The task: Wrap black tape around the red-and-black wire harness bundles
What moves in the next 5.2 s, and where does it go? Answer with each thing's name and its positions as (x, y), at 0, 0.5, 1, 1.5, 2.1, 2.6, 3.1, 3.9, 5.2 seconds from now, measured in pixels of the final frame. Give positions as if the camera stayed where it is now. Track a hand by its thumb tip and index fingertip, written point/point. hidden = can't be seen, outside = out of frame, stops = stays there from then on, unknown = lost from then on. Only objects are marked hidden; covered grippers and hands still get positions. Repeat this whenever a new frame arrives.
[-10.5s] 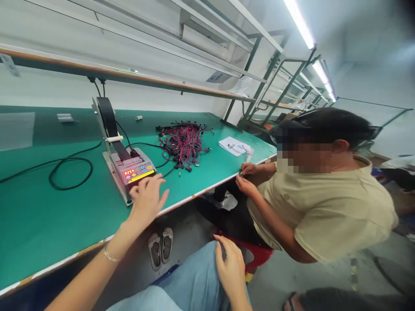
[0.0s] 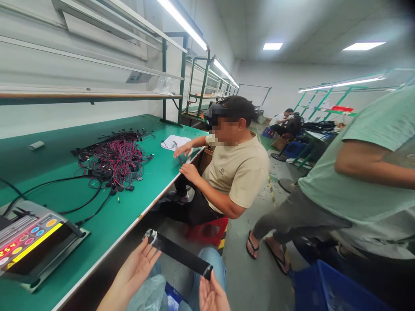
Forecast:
black tape strip: (180, 253) (182, 255) (181, 256) (184, 255) (182, 261) (184, 259) (181, 266) (183, 255) (193, 208)
left hand: (151, 239)/(151, 236) (153, 242)/(154, 239) (151, 244)/(154, 241) (150, 243)/(151, 241) (152, 244)/(152, 246) (153, 247)/(154, 244) (152, 254)/(151, 252) (150, 242)/(153, 237) (174, 199)/(177, 196)

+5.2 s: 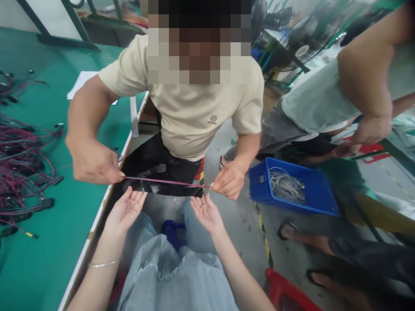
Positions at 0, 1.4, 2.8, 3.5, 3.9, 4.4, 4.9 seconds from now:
black tape strip: (163, 188) (165, 181) (165, 180) (166, 181) (164, 180) (164, 180) (174, 180)
red-and-black wire harness: (165, 181) (165, 181) (165, 181) (165, 181) (165, 181) (165, 181) (175, 178)
left hand: (131, 189)/(133, 186) (128, 179)/(134, 172) (127, 175)/(132, 168) (126, 174)/(130, 165) (123, 173)/(128, 163) (116, 173)/(125, 167) (168, 186)/(176, 171)
right hand: (204, 192)/(201, 194) (201, 187)/(203, 186) (197, 187)/(201, 186) (197, 189)/(201, 188) (197, 190)/(201, 187) (203, 194)/(203, 188) (189, 189)/(185, 170)

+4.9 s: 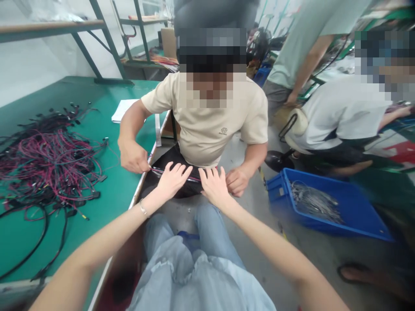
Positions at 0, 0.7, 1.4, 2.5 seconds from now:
left hand: (187, 182)/(193, 170) (190, 176)/(190, 180) (165, 173)/(164, 173) (200, 183)/(202, 170)
right hand: (204, 187)/(201, 170) (212, 182)/(214, 181) (205, 181)/(209, 179) (201, 186)/(201, 171)

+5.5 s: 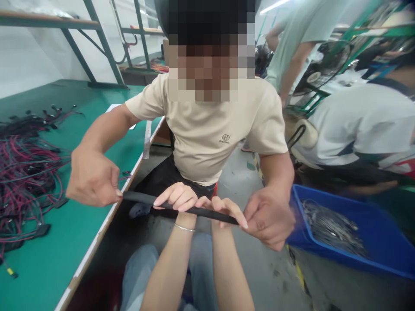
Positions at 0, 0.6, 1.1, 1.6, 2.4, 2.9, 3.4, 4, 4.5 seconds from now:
black tape strip: (183, 208) (183, 206) (182, 202) (180, 190) (179, 198) (183, 197) (184, 199) (178, 214) (176, 246)
red-and-black wire harness: (183, 208) (183, 206) (182, 202) (180, 191) (179, 198) (183, 197) (184, 199) (178, 214) (176, 244)

